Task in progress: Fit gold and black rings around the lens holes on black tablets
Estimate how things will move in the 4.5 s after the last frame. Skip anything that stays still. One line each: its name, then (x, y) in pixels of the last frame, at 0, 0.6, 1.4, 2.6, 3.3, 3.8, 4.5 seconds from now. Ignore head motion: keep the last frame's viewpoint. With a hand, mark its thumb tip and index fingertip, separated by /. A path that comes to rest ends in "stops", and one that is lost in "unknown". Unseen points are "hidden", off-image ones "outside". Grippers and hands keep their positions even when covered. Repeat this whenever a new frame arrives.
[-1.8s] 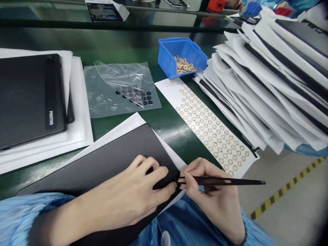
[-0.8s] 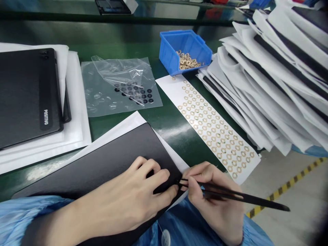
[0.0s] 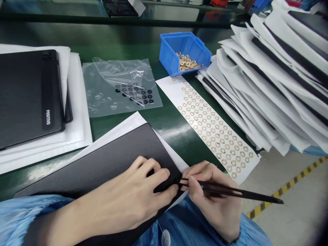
black tweezers: (231, 192) (229, 190) (229, 188) (228, 184) (222, 183) (228, 203) outside
black tablet on a white foam sheet: (105, 174) (104, 174) (105, 174) (105, 174) (104, 183) (105, 183) (104, 185)
left hand: (164, 197)/(177, 188) (163, 199)/(177, 189) (162, 199)/(177, 188) (164, 197)/(168, 187) (163, 194)/(167, 185) (161, 193)/(175, 183) (162, 192)/(179, 178)
right hand: (188, 176)/(194, 189) (187, 178)/(196, 189) (189, 186)/(194, 184) (190, 186)/(195, 182) (187, 178)/(191, 181) (188, 191)/(193, 194) (245, 183)/(251, 188)

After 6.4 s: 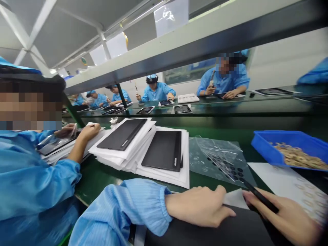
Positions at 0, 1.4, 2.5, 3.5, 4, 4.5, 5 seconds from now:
black tweezers: (259, 195) (241, 149) (240, 148) (248, 171) (257, 173) outside hidden
black tablet on a white foam sheet: (210, 229) (165, 147) stops
clear plastic sheet of black rings: (220, 161) (217, 159) (216, 157) (221, 158) (221, 160) (226, 155) (226, 155)
left hand: (238, 215)/(223, 200) (229, 199)/(233, 185) (227, 194)/(232, 184) (232, 199)/(242, 189) (233, 199)/(244, 193) (245, 202)/(249, 187) outside
right hand: (246, 193)/(251, 205) (230, 152)/(230, 150) (232, 152)/(233, 152) (239, 178)/(246, 186) (247, 173)/(248, 169) outside unknown

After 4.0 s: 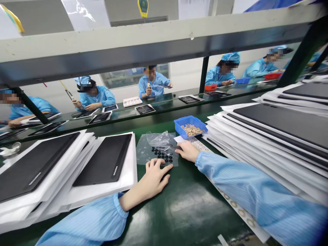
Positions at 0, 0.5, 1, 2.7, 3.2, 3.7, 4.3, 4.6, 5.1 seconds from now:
black tweezers: (179, 148) (199, 142) hidden outside outside (288, 222) (203, 143) (202, 144) (231, 193)
stack of black tablets with foam sheets: (284, 125) (284, 125) (284, 125) hidden (175, 199) (157, 209) (170, 212) (169, 216) (158, 224)
left hand: (168, 174)/(173, 166) (174, 172)/(175, 160) (204, 177)/(209, 164) unknown
right hand: (175, 150)/(175, 148) (195, 145)/(200, 151) outside outside outside/(190, 226) (265, 209)/(263, 243) (194, 142)/(196, 146) (192, 144)/(195, 147) (218, 186)/(221, 199)

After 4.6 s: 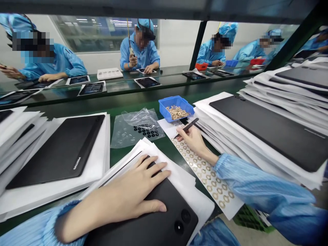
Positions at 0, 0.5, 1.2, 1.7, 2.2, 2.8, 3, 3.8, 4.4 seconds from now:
black tweezers: (187, 128) (214, 189) (219, 196) (218, 195) (220, 196) (222, 199) (224, 199) (228, 204) (236, 210)
stack of black tablets with foam sheets: (143, 208) (134, 227) (130, 211) (131, 211) (132, 209) (132, 208) (132, 208) (132, 208) (137, 207)
gold adhesive ring: hidden (193, 224) (188, 217) (188, 216) stops
left hand: (167, 209)/(174, 174) (165, 216)/(174, 185) outside/(191, 235) outside/(191, 234) outside/(194, 234) outside/(192, 233) outside/(192, 233) outside/(189, 220) outside/(190, 218)
right hand: (176, 128)/(178, 132) (201, 182)/(202, 193) (206, 192)/(205, 202) (206, 193)/(204, 202) (205, 193)/(204, 203) (204, 196)/(205, 205) (204, 199)/(205, 205) (203, 203)/(204, 210) (211, 208)/(210, 210)

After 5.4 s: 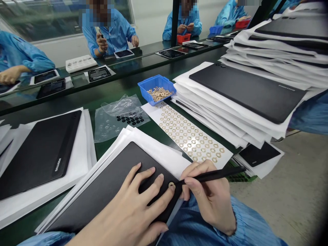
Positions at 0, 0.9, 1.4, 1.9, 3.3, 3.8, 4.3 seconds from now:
black tweezers: (212, 175) (219, 153) (156, 60) (123, 103) (122, 107) (121, 107) (116, 112)
stack of black tablets with foam sheets: (114, 195) (121, 194) (132, 186) (137, 181) (128, 180) stops
gold adhesive ring: (172, 185) (176, 173) hidden hidden hidden hidden hidden
clear plastic sheet of black rings: (120, 118) (120, 118) (120, 118) (120, 118) (127, 115) (120, 114) (113, 115)
left hand: (166, 220)/(175, 189) (165, 224)/(166, 190) (166, 230)/(167, 191) (158, 216)/(161, 189) (108, 110)/(111, 111) (111, 111)/(114, 112) (117, 118)/(111, 116)
right hand: (188, 179)/(190, 185) (193, 156)/(193, 163) (152, 66)/(152, 65) (120, 107)/(122, 105) (121, 110)/(124, 115) (118, 114)/(118, 111) (117, 120)/(121, 117)

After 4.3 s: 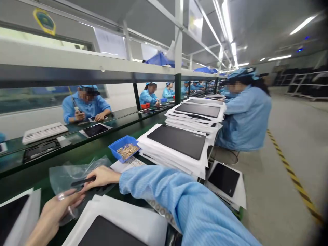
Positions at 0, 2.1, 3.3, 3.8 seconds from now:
black tweezers: (83, 182) (89, 185) (144, 229) (143, 236)
stack of black tablets with foam sheets: (115, 229) (115, 229) outside outside
clear plastic sheet of black rings: (79, 186) (91, 178) (82, 191) (82, 191)
left hand: (83, 189)/(77, 188) (78, 186)/(78, 186) outside outside
right hand: (83, 192)/(88, 186) (89, 187)/(90, 190) (141, 245)/outside outside

